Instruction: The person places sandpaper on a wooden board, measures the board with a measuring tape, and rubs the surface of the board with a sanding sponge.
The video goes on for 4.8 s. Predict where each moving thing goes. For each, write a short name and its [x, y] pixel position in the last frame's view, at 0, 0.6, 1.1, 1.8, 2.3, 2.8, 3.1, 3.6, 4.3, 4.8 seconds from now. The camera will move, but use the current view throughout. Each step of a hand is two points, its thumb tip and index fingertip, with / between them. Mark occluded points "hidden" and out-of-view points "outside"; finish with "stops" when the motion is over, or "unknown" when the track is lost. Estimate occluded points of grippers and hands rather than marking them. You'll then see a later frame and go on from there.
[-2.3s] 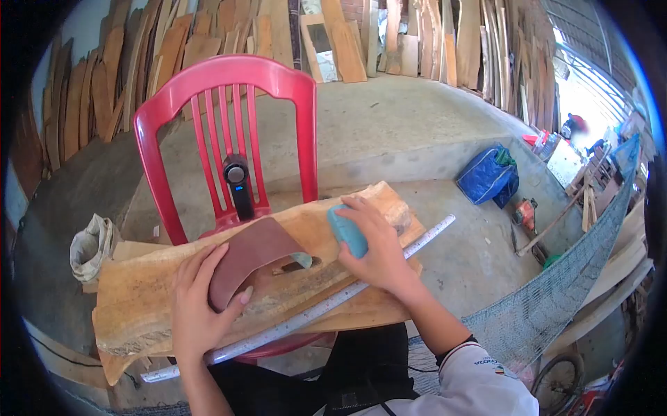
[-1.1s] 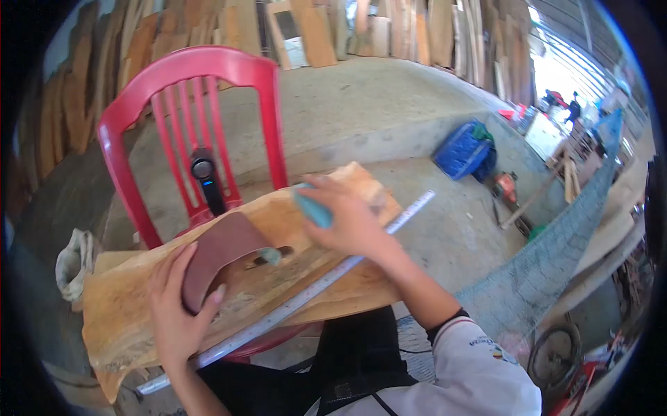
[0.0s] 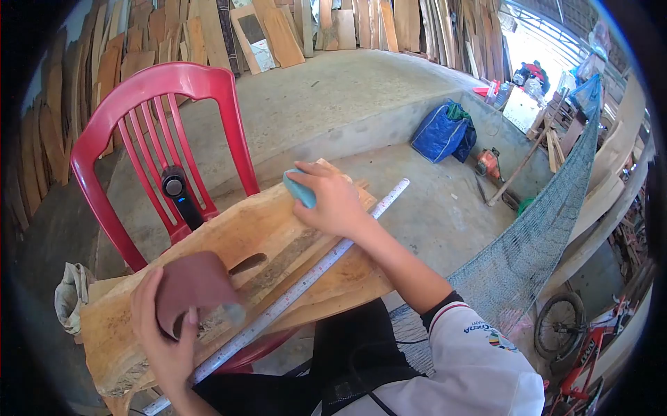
curled maroon sandpaper: [196, 286] [272, 335] [275, 352] [383, 322] [383, 265] [358, 259] [355, 268] stops
blue sanding sponge: [300, 189] [284, 199] [278, 202] [288, 200] [288, 200] [288, 200] [288, 200] [288, 200] [295, 198] [250, 334]
measuring tape strip: [283, 301] [283, 301] [283, 301] [287, 300] [309, 269] [224, 242] [215, 252] [203, 262] [186, 243] [164, 274]
left hand: [195, 319]/[161, 273] [291, 364]/[282, 332] [286, 373]/[274, 345] [403, 343]/[381, 289] [407, 285]/[392, 245] [387, 299]/[380, 259] [345, 323]/[335, 292] [158, 326]/[138, 296] [138, 313]/[126, 302] [165, 283]/[153, 269]
right hand: [299, 202]/[291, 173] [288, 213]/[277, 185] [277, 217]/[271, 184] [390, 190]/[382, 201] [424, 137]/[411, 145] [396, 135]/[385, 144] [376, 133]/[364, 145] [349, 147]/[343, 154] [300, 218]/[327, 203] [284, 339]/[236, 315]

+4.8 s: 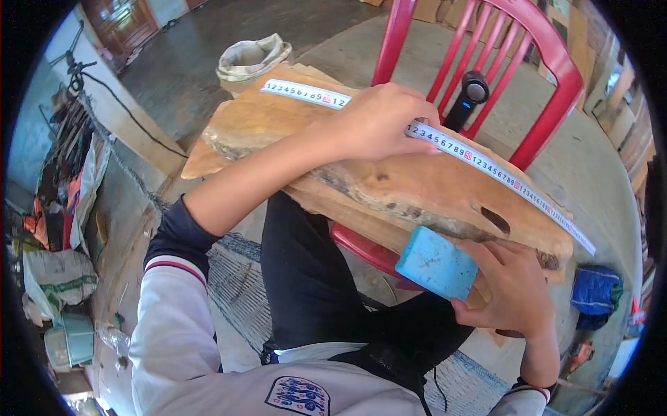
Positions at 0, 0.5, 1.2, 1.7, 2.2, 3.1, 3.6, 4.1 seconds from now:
blue sanding sponge: [438, 264] [462, 265] [511, 226] [486, 217] [480, 204] stops
measuring tape strip: [448, 145] [435, 140] [460, 159] [444, 149] [434, 147] [460, 155] [431, 140] [410, 131]
left hand: [430, 147]/[430, 126] [403, 136]/[402, 118] [311, 75]/[309, 53] [248, 71]/[238, 59] [254, 82]/[243, 71] [270, 86]/[252, 85] stops
right hand: [461, 303]/[464, 247] [489, 300]/[491, 238] [538, 256]/[545, 212] [510, 257]/[526, 208] [503, 242]/[518, 195] [581, 229]/[596, 246] [576, 226]/[575, 215] [580, 228]/[576, 219]

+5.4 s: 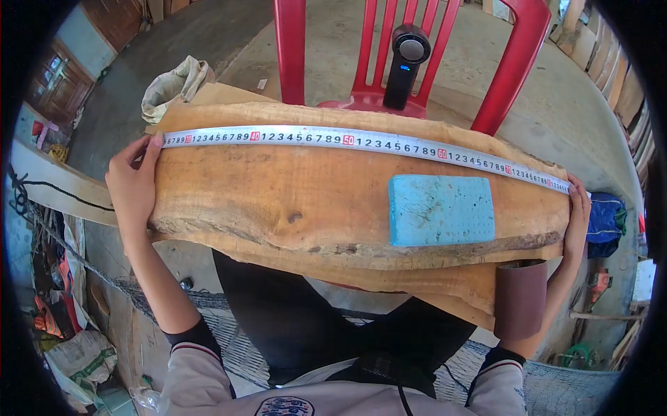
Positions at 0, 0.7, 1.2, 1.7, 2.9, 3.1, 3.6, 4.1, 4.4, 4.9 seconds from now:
measuring tape strip: [370, 142] [358, 145] [355, 143] [353, 145] [365, 150] [371, 148] [386, 155] [393, 168] [396, 168] [390, 170]
left hand: [158, 134]/[147, 137] [152, 151]/[139, 157] [154, 150]/[141, 157] [154, 147]/[142, 154] [153, 149]/[145, 157] [150, 155]/[142, 158] [133, 205]/[127, 195] [128, 237]/[124, 210] [128, 233]/[124, 207] [126, 236]/[123, 214]
right hand: [573, 185]/[565, 174] [575, 180]/[564, 170] [575, 181]/[567, 169] [576, 184]/[565, 172] [575, 188]/[565, 174] [573, 181]/[566, 162] [559, 156]/[550, 135] [564, 157]/[559, 139] stops

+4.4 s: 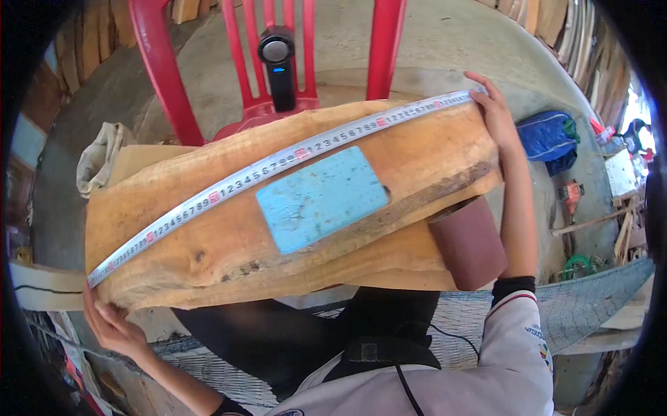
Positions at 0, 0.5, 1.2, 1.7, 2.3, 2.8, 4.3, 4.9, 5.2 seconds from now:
measuring tape strip: [266, 170] [262, 174] [289, 150] [341, 141] [354, 156] [357, 158] [359, 150] [396, 112] [395, 186]
left hand: [95, 305]/[85, 283] [95, 308]/[87, 290] [85, 290]/[83, 269] [84, 231]/[84, 210] [87, 218]/[87, 200] [86, 217]/[87, 199] [90, 215]/[89, 196] [105, 228]/[71, 164] [334, 338]/[345, 289]
right hand: [472, 92]/[465, 77] [469, 92]/[458, 76] [477, 91]/[462, 79] [502, 129]/[493, 116] [510, 153]/[516, 138] [509, 157]/[519, 142] [509, 150]/[515, 136] [524, 132]/[525, 118] [548, 169]/[552, 147]

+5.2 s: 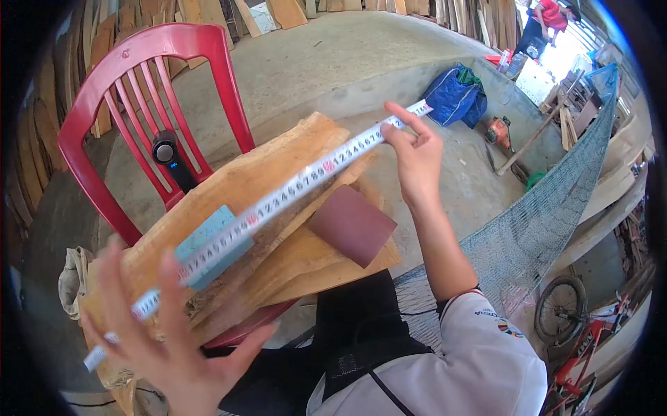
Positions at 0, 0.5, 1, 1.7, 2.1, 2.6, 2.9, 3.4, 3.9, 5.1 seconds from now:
curled maroon sandpaper: [353, 226] [353, 226] [349, 242] [399, 255] [427, 238] [339, 243] [336, 243] [314, 232] [319, 228] [308, 224]
blue sanding sponge: [213, 248] [219, 239] [215, 244] [288, 255] [329, 237] [308, 238] [300, 235] [300, 235] [300, 235] [323, 246]
measuring tape strip: [261, 213] [288, 242] [270, 227] [325, 265] [273, 311] [250, 321] [290, 297] [295, 292] [263, 316] [242, 316]
left hand: [233, 326]/[157, 254] [234, 286]/[222, 221] [228, 280]/[223, 223] [279, 300]/[299, 240] [330, 260]/[337, 223] [323, 284]/[306, 247] [297, 303]/[273, 275] [287, 307]/[281, 301] [285, 309]/[280, 305] [282, 299]/[284, 277]
right hand: [383, 127]/[384, 107] [367, 187]/[363, 156] [363, 261]/[352, 197] [415, 251]/[413, 234] [422, 237]/[444, 216] [351, 262]/[334, 235] [330, 279]/[331, 250] [322, 272]/[329, 215] [334, 261]/[343, 212] [333, 237]/[289, 195]

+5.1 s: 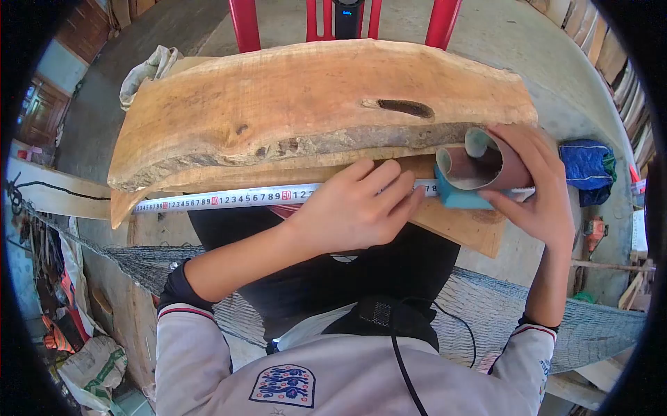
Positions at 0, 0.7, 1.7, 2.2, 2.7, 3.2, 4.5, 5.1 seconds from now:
curled maroon sandpaper: [484, 163] [486, 194] [444, 294] [343, 255] [317, 218] stops
blue sanding sponge: [467, 192] [476, 182] stops
measuring tape strip: [313, 192] [314, 186] [327, 178] stops
live-edge wooden board: [318, 104] [318, 104] [318, 104] [318, 104] [318, 104] [318, 104] [298, 85] [271, 86]
left hand: [389, 208]/[413, 190] [396, 216]/[401, 193] [417, 305]/[440, 291] [334, 276]/[344, 260] [308, 227]/[316, 203] [304, 258]/[298, 230] [92, 122]/[104, 145] [84, 145]/[96, 167]
right hand: [490, 193]/[494, 123] [500, 223]/[528, 134] [525, 250]/[520, 246] [469, 278]/[478, 259] [335, 252]/[327, 226] [423, 264]/[420, 246] [548, 71]/[536, 67] [512, 35]/[498, 33]

